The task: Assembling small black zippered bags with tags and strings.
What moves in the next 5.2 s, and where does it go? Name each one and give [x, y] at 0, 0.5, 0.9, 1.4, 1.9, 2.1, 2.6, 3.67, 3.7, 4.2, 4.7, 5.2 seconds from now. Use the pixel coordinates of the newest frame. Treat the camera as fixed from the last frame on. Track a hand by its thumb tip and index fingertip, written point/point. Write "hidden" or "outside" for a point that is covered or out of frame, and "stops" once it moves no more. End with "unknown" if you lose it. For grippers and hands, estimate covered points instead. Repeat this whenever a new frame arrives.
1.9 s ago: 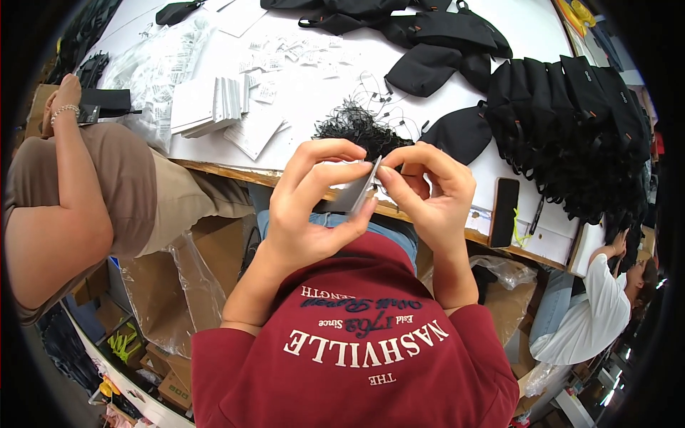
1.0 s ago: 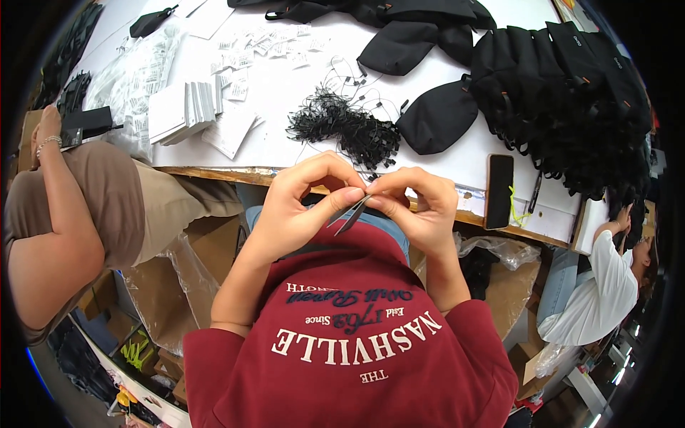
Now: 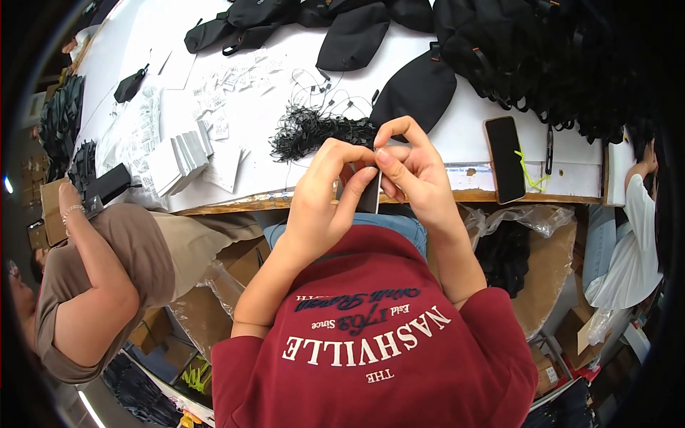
black zippered pouch: [415, 94] [415, 94] [415, 94] [415, 94] [429, 80] [365, 115] [353, 132] [325, 148] [326, 147] [331, 145] [327, 144] [313, 149]
dark gray hang tag with string: [369, 193] [352, 185] [353, 188] [418, 177] [455, 169] [439, 177] [446, 180] [359, 180] [362, 178] [339, 222] [317, 210] [335, 192]
left hand: [369, 172]/[368, 160] [342, 158]/[338, 159] [338, 159]/[337, 160] [416, 129]/[410, 120] [398, 94]/[405, 89] [345, 77]/[370, 79] [404, 197]/[411, 163] [320, 207]/[320, 193] [321, 209]/[321, 195] [321, 210]/[322, 200] [296, 203]/[296, 201] [324, 214]/[323, 210]
right hand: [379, 154]/[378, 145] [361, 163]/[362, 155] [358, 166]/[361, 157] [421, 147]/[410, 148] [462, 170]/[455, 167] [449, 174]/[441, 172] [459, 183]/[454, 181] [342, 211]/[342, 206] [341, 211]/[342, 208] [339, 213]/[341, 212] [337, 204]/[335, 197] [356, 195]/[353, 180]

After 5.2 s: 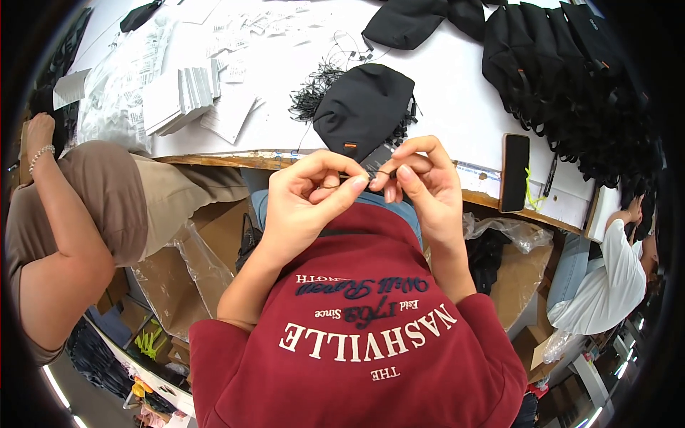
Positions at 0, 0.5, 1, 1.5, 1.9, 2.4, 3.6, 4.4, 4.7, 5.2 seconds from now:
black zippered pouch: [364, 109] [364, 109] [364, 109] [364, 109] [371, 124] [397, 173] [376, 201] [373, 199] [371, 190] [333, 206]
dark gray hang tag with string: [377, 162] [372, 166] [373, 167] [385, 166] [421, 201] hidden hidden hidden hidden [400, 227]
left hand: [358, 183]/[357, 178] [361, 187]/[357, 181] [358, 186]/[355, 182] [368, 192]/[364, 185] [408, 255]/[408, 246] [361, 184]/[380, 172] [354, 221]/[361, 213] [349, 204]/[368, 191] [335, 221]/[356, 212] [310, 224]/[313, 213]
right hand: [400, 170]/[398, 154] [385, 176]/[390, 161] [384, 175]/[392, 161] [412, 162]/[418, 146] [399, 138]/[384, 140] [413, 177]/[429, 180] [394, 204]/[401, 200] [389, 201]/[398, 197] [403, 174]/[411, 177] [397, 253]/[389, 207]

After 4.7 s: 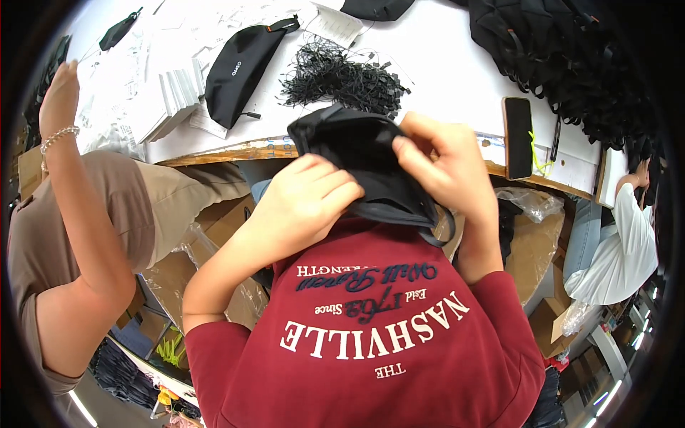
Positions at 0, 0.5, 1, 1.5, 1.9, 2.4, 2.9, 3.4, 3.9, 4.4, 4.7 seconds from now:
black zippered pouch: [366, 166] [330, 188] [316, 171] [343, 184] [345, 179] [342, 151] [336, 154] [342, 115] [309, 108] [309, 129] [316, 172]
dark gray hang tag with string: hidden [403, 204] [488, 123] [434, 82] [434, 80] hidden hidden hidden hidden hidden hidden
left hand: [334, 203]/[353, 191] [308, 209]/[310, 197] [303, 189]/[300, 177] [334, 214]/[330, 199] [329, 203]/[326, 187] [334, 175]/[338, 165] [266, 2]/outside [286, 7]/[284, 1] [274, 96]/[266, 69] [260, 77]/[274, 66] [303, 93]/[322, 78]
right hand: [398, 145]/[408, 148] [403, 232]/[391, 184] [483, 132]/[475, 123] [442, 79]/[420, 96] [446, 70]/[427, 91] [357, 162]/[370, 158] [372, 170]/[377, 155] [385, 141]/[385, 129] [369, 140]/[362, 121] [402, 137]/[406, 171] [343, 94]/[350, 76]

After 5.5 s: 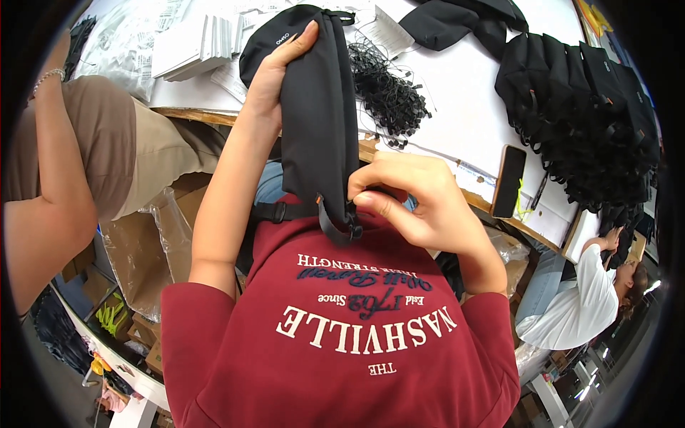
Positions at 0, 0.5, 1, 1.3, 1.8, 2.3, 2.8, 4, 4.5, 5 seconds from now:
black zippered pouch: [318, 118] [363, 126] [375, 144] [415, 153] [497, 131] [515, 124] stops
black zippered pouch: [270, 41] [270, 41] [270, 41] [270, 41] [304, 29] [386, 98] [365, 117] [297, 99] [280, 90] [342, 150]
dark gray and white hang tag with string: [385, 32] [385, 32] [385, 32] [385, 32] [385, 32] [409, 175] [397, 195] [471, 188] [471, 167] [430, 108]
left hand: [305, 27]/[327, 39] [317, 103]/[310, 44] [325, 145]/[318, 106] [338, 125]/[342, 94] [276, 36]/[276, 28] [346, 108]/[350, 78] [327, 140]/[348, 126] [243, 119]/[241, 98] [240, 112]/[237, 92] [306, 163]/[306, 149]
right hand: [364, 198]/[362, 192] [423, 141]/[405, 133] [422, 161]/[427, 130] [469, 158]/[467, 148] [513, 150]/[518, 140] [398, 114]/[396, 92] [398, 146]/[394, 129] [442, 173]/[441, 156] [470, 177]/[471, 150] [457, 114]/[425, 109]

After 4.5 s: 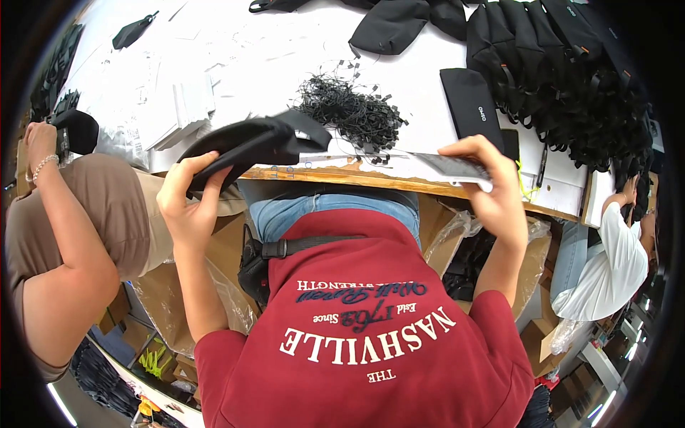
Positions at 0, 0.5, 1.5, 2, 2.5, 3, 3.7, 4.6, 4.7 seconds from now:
black zippered pouch: [246, 148] [313, 189] [310, 194] [312, 199] [288, 189] [285, 188] [298, 194] [334, 204] [327, 206]
dark gray and white hang tag with string: [452, 168] [403, 117] [387, 97] [357, 111] [411, 105] [410, 110] [409, 119] hidden hidden
left hand: [222, 171]/[213, 156] [293, 202]/[288, 190] [289, 211]/[284, 197] [293, 217]/[287, 203] [267, 209]/[260, 194] [263, 208]/[257, 195] [274, 213]/[271, 198] [291, 85]/[289, 70] [278, 60]/[273, 44]
right hand: [451, 179]/[445, 151] [426, 117]/[390, 122] [408, 90]/[387, 110] [375, 98]/[367, 130] [432, 99]/[414, 122] [426, 110]/[403, 117] [434, 117]/[400, 119] [368, 228]/[367, 208] [369, 229]/[365, 213]

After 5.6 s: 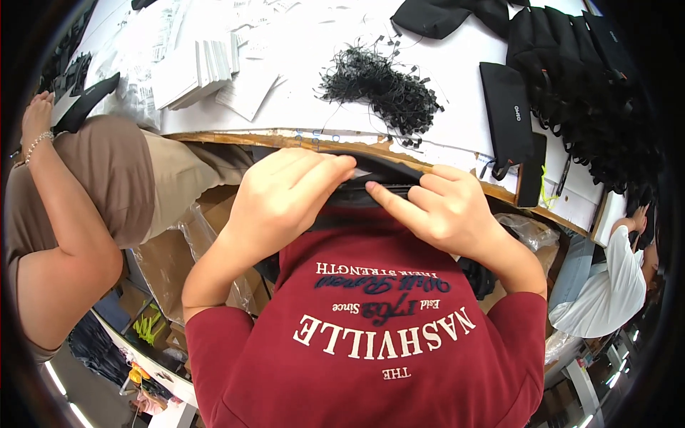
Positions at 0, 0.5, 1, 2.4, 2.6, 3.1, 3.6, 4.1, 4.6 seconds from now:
black zippered pouch: [369, 180] [364, 213] [345, 198] [345, 99] [364, 134] [358, 188] [362, 181] [357, 149] [343, 122]
small white label: [361, 172] [334, 187] [311, 199] hidden hidden hidden hidden hidden hidden
left hand: [340, 182]/[341, 168] [319, 206]/[325, 196] [260, 222]/[257, 120] [312, 82]/[342, 73] [347, 114]/[367, 99] [376, 116]/[387, 101] [381, 92]/[390, 101] [365, 39]/[388, 47] outside
right hand: [409, 205]/[382, 190] [405, 245]/[372, 235] [399, 227]/[382, 216] [421, 172]/[419, 168] [430, 137]/[439, 114] [396, 125]/[404, 112] [416, 125]/[417, 110] [399, 169]/[397, 153] [384, 213]/[378, 199]

